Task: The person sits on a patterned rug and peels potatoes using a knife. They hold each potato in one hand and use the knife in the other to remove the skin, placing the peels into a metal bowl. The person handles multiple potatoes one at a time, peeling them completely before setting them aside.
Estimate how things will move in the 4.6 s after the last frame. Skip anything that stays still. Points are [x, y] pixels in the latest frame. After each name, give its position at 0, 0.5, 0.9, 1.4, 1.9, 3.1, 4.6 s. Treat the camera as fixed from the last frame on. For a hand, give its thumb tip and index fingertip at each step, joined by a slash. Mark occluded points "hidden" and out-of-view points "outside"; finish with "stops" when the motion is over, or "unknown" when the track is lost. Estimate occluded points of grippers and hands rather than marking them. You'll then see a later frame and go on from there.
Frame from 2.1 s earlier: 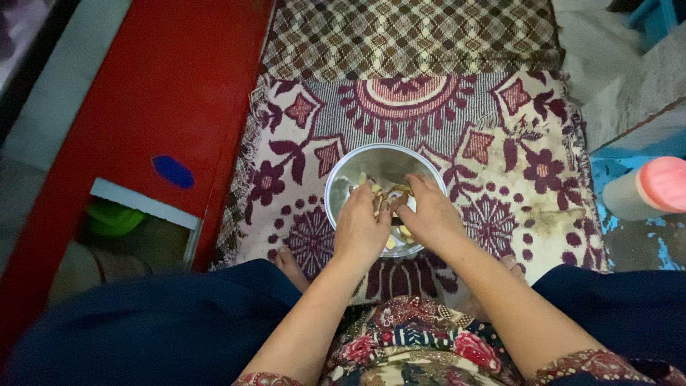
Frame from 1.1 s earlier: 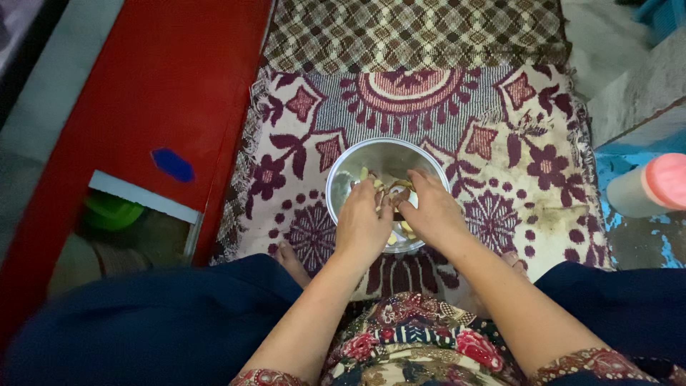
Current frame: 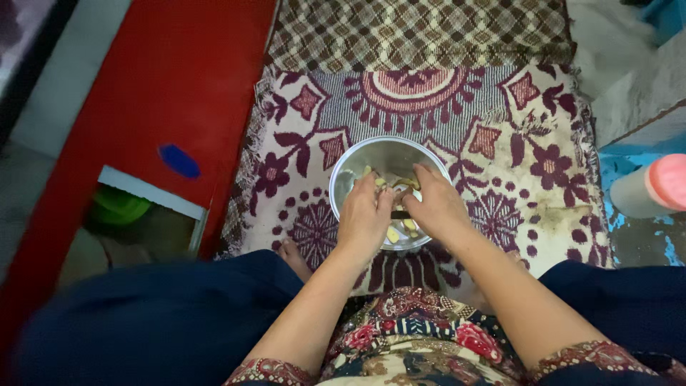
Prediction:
brown potato: hidden hidden hidden outside outside outside [368, 169]
knife with wooden handle: [402, 214] [402, 214] [402, 214] [402, 214] [402, 214] [402, 214] [430, 161]
left hand: [388, 191]/[371, 175] [395, 193]/[388, 170] [365, 189]/[365, 179] [1, 283]/[2, 249] outside outside [348, 155]/[365, 155]
right hand: [407, 195]/[419, 165] [412, 185]/[415, 166] [411, 187]/[413, 188] [402, 200]/[398, 186] [352, 213]/[338, 198] [393, 176]/[390, 162] [429, 159]/[429, 164]

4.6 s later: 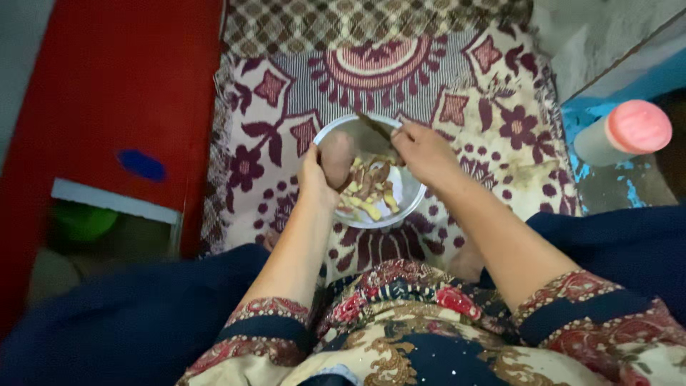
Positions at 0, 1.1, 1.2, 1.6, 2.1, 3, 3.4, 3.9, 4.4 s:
knife with wooden handle: [394, 139] [373, 146] [372, 144] [369, 153] [367, 144] [376, 138] [377, 139] [369, 150] [373, 141]
left hand: [312, 144]/[331, 142] [321, 134]/[342, 138] [321, 135]/[342, 136] [325, 133]/[347, 137] [323, 133]/[342, 134] [335, 132]/[349, 138] [340, 126]/[361, 127] [333, 129]/[355, 130] [335, 121]/[354, 124]
right hand: [395, 138]/[397, 144] [350, 171]/[376, 152] [350, 168]/[376, 152] [351, 167]/[376, 160] [349, 153]/[373, 152] [366, 137]/[374, 150] [356, 171]/[376, 142] [352, 166]/[372, 157] [349, 172]/[377, 144]

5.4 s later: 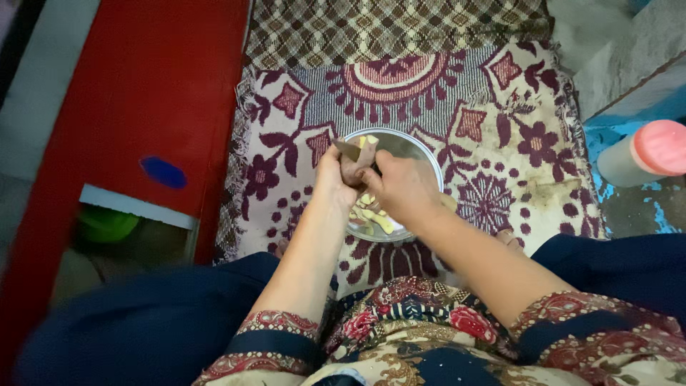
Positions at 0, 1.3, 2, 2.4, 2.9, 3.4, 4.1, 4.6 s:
brown potato: [354, 167] [354, 169] [367, 151] [365, 157] [365, 158] [357, 159] [356, 159] [350, 164]
knife with wooden handle: [379, 168] [380, 167] [398, 145] [392, 152] [391, 149] [388, 154] [386, 152] [377, 163]
left hand: [338, 140]/[360, 142] [338, 148]/[353, 144] [363, 128]/[371, 128] [345, 126]/[367, 134] [340, 128]/[366, 136] [346, 132]/[368, 131] [344, 135]/[362, 131] [338, 140]/[357, 130]
right hand: [361, 173]/[381, 172] [363, 173]/[386, 173] [372, 165]/[390, 143] [373, 162]/[397, 156] [381, 151]/[393, 163] [362, 181]/[381, 156] [355, 183]/[390, 156] [356, 177]/[380, 168]

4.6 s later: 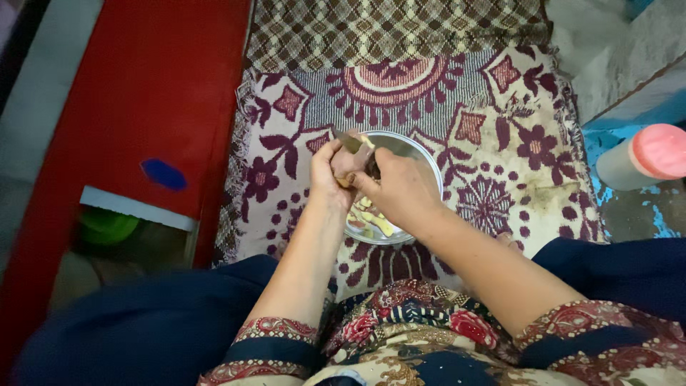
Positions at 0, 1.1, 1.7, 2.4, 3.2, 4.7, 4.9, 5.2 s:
brown potato: [348, 165] [352, 167] [353, 165] [368, 155] [362, 169] [350, 166] stops
knife with wooden handle: [375, 164] [383, 165] [386, 165] [398, 147] [394, 166] [385, 180] [383, 183] [402, 174]
left hand: [337, 141]/[355, 131] [335, 144]/[339, 138] [335, 148]/[341, 142] [349, 131]/[366, 130] [325, 136]/[358, 142] [331, 143]/[356, 139] [328, 143]/[353, 137] [327, 145]/[342, 136]
right hand: [354, 178]/[379, 170] [356, 191]/[388, 169] [368, 171]/[391, 166] [373, 174]/[406, 155] [374, 171]/[397, 167] [362, 184]/[383, 179] [364, 184]/[379, 179] [384, 151]/[383, 174]

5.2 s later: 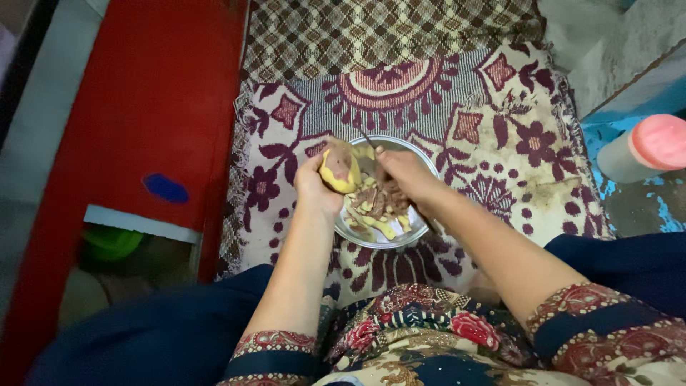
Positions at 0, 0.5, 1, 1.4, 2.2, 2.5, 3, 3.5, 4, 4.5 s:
brown potato: [340, 169] [356, 173] [354, 175] [349, 175] [346, 177] [346, 175] [345, 174] [351, 182] [350, 185] [350, 188]
knife with wooden handle: [394, 177] [384, 162] [380, 163] [377, 168] [372, 177] [371, 182] [369, 186] [383, 165] [382, 169] [379, 178]
left hand: [320, 153]/[334, 143] [329, 135]/[362, 139] [335, 138]/[363, 139] [310, 129]/[368, 131] [295, 142]/[350, 136] [296, 146]/[349, 140] [302, 148]/[340, 144] [338, 150]/[355, 147] [345, 153]/[357, 150] [342, 158]/[357, 152]
right hand: [375, 156]/[377, 179] [359, 187]/[388, 165] [359, 183]/[380, 166] [358, 176]/[381, 169] [348, 204]/[376, 182] [349, 194]/[375, 184] [354, 189]/[368, 191] [358, 194]/[384, 167] [357, 200]/[378, 171] [361, 192]/[384, 179]

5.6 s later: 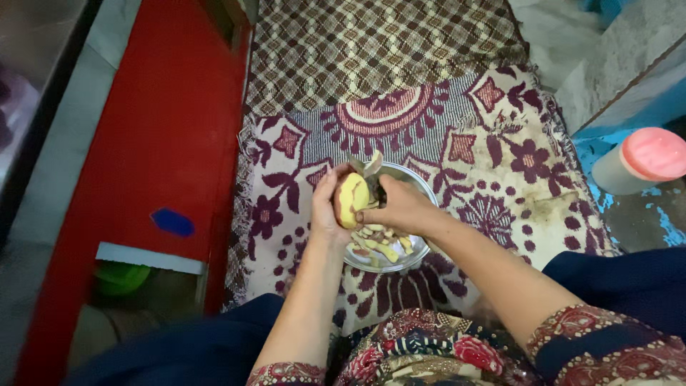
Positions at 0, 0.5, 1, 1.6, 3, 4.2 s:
knife with wooden handle: [381, 191] [371, 197] [374, 208] [372, 205] [371, 205] [386, 175]
left hand: [329, 172]/[346, 165] [321, 173]/[347, 172] [316, 174]/[344, 175] [317, 173]/[345, 175] [320, 182]/[352, 177] [359, 174]/[361, 161]
right hand: [359, 220]/[378, 192] [354, 221]/[374, 202] [346, 228]/[369, 206] [346, 223]/[369, 205] [348, 214]/[371, 204] [364, 203]/[390, 182]

